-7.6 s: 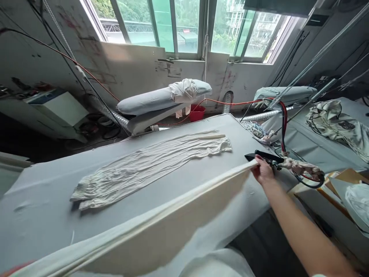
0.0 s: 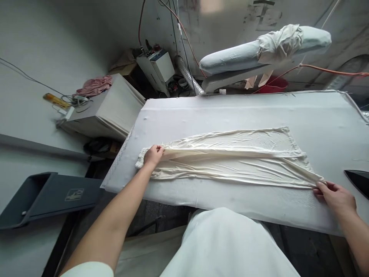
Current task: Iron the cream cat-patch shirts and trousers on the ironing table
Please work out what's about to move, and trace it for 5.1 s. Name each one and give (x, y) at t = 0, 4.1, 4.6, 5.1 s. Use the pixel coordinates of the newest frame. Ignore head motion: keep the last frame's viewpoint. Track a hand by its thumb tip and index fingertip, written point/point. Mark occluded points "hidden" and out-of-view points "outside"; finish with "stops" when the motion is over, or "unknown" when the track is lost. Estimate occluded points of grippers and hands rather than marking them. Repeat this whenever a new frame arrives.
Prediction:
cream trousers: (228, 158) (218, 167) (235, 171) (228, 181)
black steam iron: (359, 182) (359, 182) (331, 192) (283, 168)
right hand: (313, 184)/(321, 184) (348, 189)/(347, 182) (335, 180)/(334, 180) (283, 161)/(289, 162)

